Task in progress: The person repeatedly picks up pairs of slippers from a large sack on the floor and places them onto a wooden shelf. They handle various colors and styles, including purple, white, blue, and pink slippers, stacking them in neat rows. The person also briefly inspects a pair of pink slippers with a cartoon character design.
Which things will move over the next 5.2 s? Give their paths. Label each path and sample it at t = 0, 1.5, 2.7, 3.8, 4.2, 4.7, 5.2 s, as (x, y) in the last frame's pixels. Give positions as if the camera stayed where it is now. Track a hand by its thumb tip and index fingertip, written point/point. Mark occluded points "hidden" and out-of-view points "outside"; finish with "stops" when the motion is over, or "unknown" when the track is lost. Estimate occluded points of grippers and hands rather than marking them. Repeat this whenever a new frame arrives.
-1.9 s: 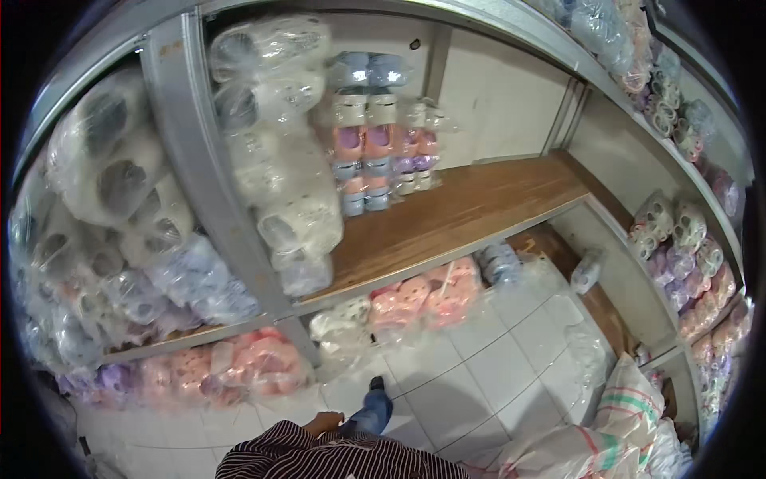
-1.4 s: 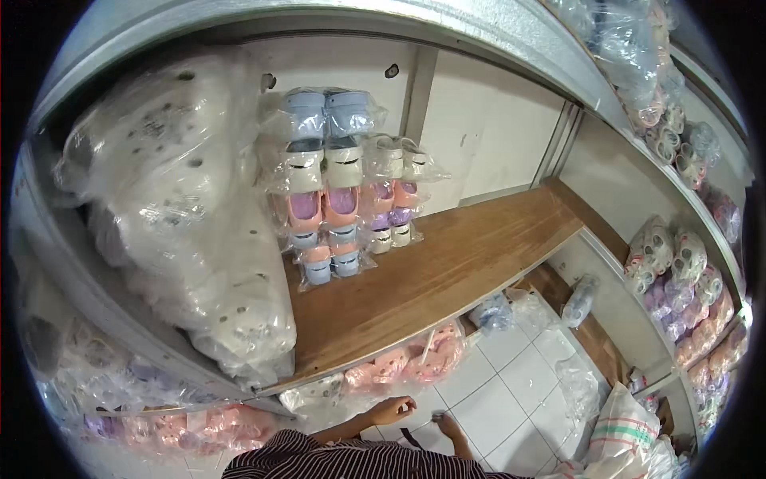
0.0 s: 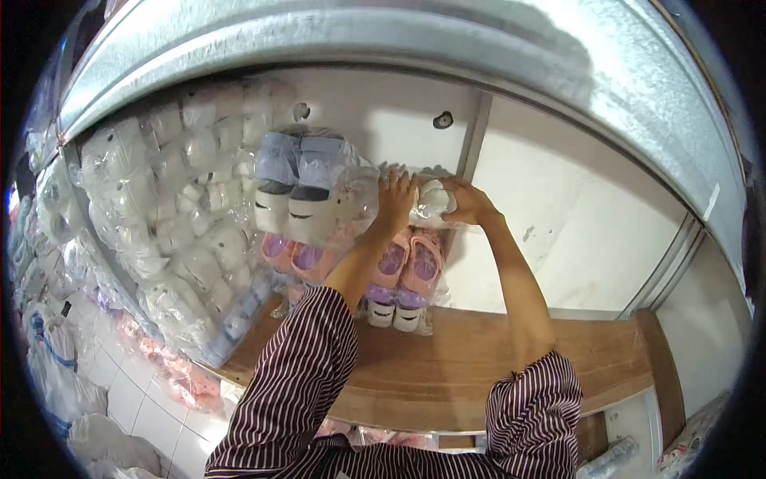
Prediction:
bagged pair of white slippers: (421, 201) (382, 383) hidden hidden hidden hidden hidden
left hand: (405, 204)/(413, 172) (350, 394)/(365, 353) unknown
right hand: (442, 219)/(438, 179) (423, 405)/(410, 345) outside/(122, 470) unknown

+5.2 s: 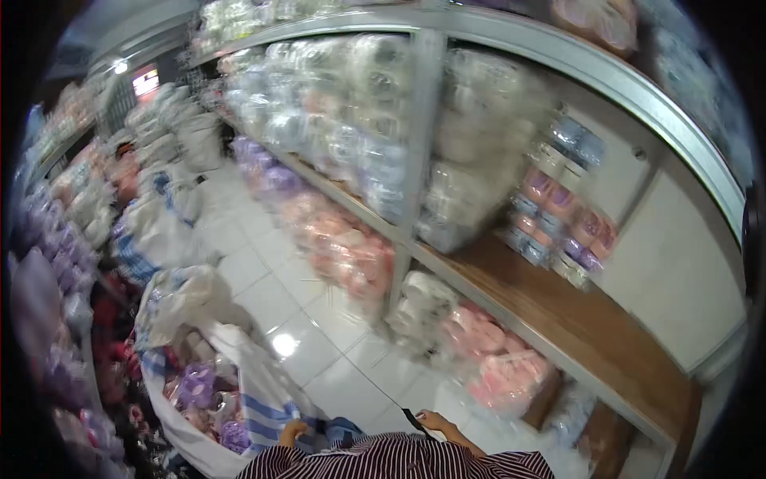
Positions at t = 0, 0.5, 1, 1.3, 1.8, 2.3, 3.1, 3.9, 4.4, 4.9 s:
bagged pair of pink slippers: (594, 230) (594, 230) (594, 230) (594, 230) (594, 230) (606, 220) (621, 227) (538, 318) (407, 404) (281, 389)
left hand: (313, 438)/(311, 433) (462, 433)/(463, 427) (556, 310)/(560, 293) (566, 276)/(574, 256) (578, 256)/(590, 235) (594, 215)/(600, 204) (609, 207)/(617, 193) (513, 341)/(534, 318) (396, 428)/(399, 401) (286, 417)/(271, 386)
right hand: (416, 419)/(417, 416) (477, 460)/(476, 457) (568, 321)/(573, 312) (581, 280)/(589, 264) (595, 267)/(607, 244) (612, 234)/(618, 215) (634, 234)/(640, 214) (540, 342)/(551, 324) (416, 417)/(415, 397) (302, 394)/(287, 378)

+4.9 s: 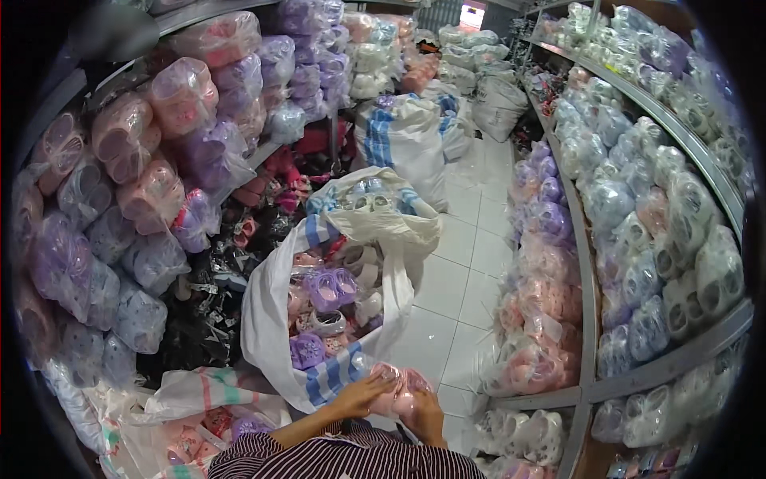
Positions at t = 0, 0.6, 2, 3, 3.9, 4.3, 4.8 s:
bagged pair of pink slippers: (397, 393) (404, 213) (406, 233) stops
left hand: (370, 409)/(394, 383) (387, 237)/(403, 211) (427, 250)/(425, 235) (391, 301)/(382, 278) (397, 404)/(403, 401) outside outside
right hand: (404, 410)/(411, 391) (412, 242)/(419, 220) (435, 230)/(438, 226) (417, 341)/(423, 336) outside outside outside

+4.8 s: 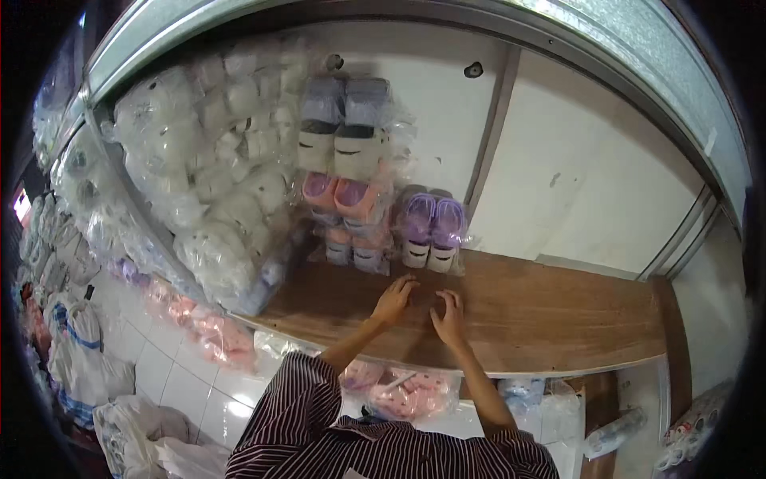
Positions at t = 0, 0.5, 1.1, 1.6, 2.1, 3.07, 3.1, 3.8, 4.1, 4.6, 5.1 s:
bagged pair of purple slippers: (433, 220) (433, 206) (448, 200) (457, 219) (444, 269) outside outside outside outside outside outside
left hand: (409, 303)/(415, 282) (420, 248)/(425, 220) (426, 178)/(429, 172) (430, 196)/(439, 186) (415, 270)/(421, 238) outside outside outside outside outside outside
right hand: (431, 310)/(437, 293) (446, 247)/(449, 223) (461, 201)/(464, 175) (481, 218)/(480, 187) (479, 270)/(472, 234) outside outside outside outside outside outside/(291, 472)

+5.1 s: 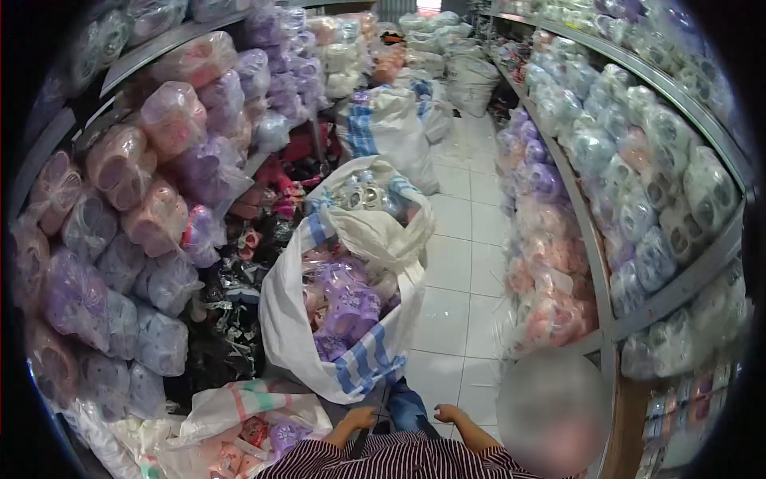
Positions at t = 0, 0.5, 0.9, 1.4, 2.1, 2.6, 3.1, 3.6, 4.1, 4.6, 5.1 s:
bagged pair of white slippers: (641, 458) (641, 458) (641, 458) (630, 438) (607, 453) (603, 454) (611, 450) (615, 452) (626, 434) (600, 408) (510, 432)
left hand: (372, 423)/(372, 411) (388, 420)/(393, 416) (486, 431)/(482, 434) (608, 441)/(622, 433) (586, 441)/(600, 439) (581, 442)/(595, 440) (596, 440)/(601, 438) (630, 438)/(632, 435) (615, 427)/(639, 411) (589, 392)/(608, 364) (485, 416)/(514, 366)
right hand: (430, 417)/(432, 408) (439, 457)/(444, 456) (523, 457)/(520, 450) (608, 450)/(622, 446) (575, 468)/(593, 463) (584, 471)/(591, 467) (591, 460)/(604, 455) (626, 453)/(626, 453) (643, 421)/(641, 420) (614, 411)/(619, 373) (541, 428)/(545, 382)

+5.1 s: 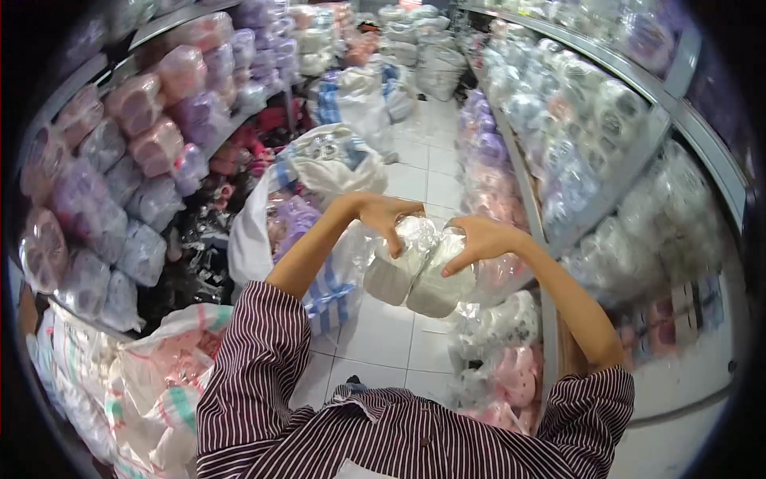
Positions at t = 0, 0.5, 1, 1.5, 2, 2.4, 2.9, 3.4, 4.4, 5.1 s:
bagged pair of white slippers: (420, 268) (347, 186) (344, 136) (367, 134) (347, 138) (334, 147) (334, 147) (334, 147) hidden hidden
bagged pair of blue slippers: (674, 295) (674, 295) (674, 295) (674, 295) (674, 295) (674, 295) (674, 295) (674, 295) (674, 295) (722, 309)
left hand: (397, 254)/(427, 224) (314, 212)/(330, 161) (326, 160)/(333, 122) (352, 150)/(359, 133) (335, 155)/(339, 140) (333, 179)/(332, 168) (371, 246)/(370, 231) (355, 304)/(357, 297) (679, 308)/(698, 298) (714, 289)/(734, 280)
right hand: (453, 271)/(458, 241) (364, 212)/(363, 165) (361, 161)/(353, 122) (378, 155)/(372, 133) (359, 145)/(353, 137) (358, 174)/(353, 163) (410, 293)/(408, 286) (416, 364)/(418, 368) (681, 338)/(696, 329) (721, 326)/(735, 301)

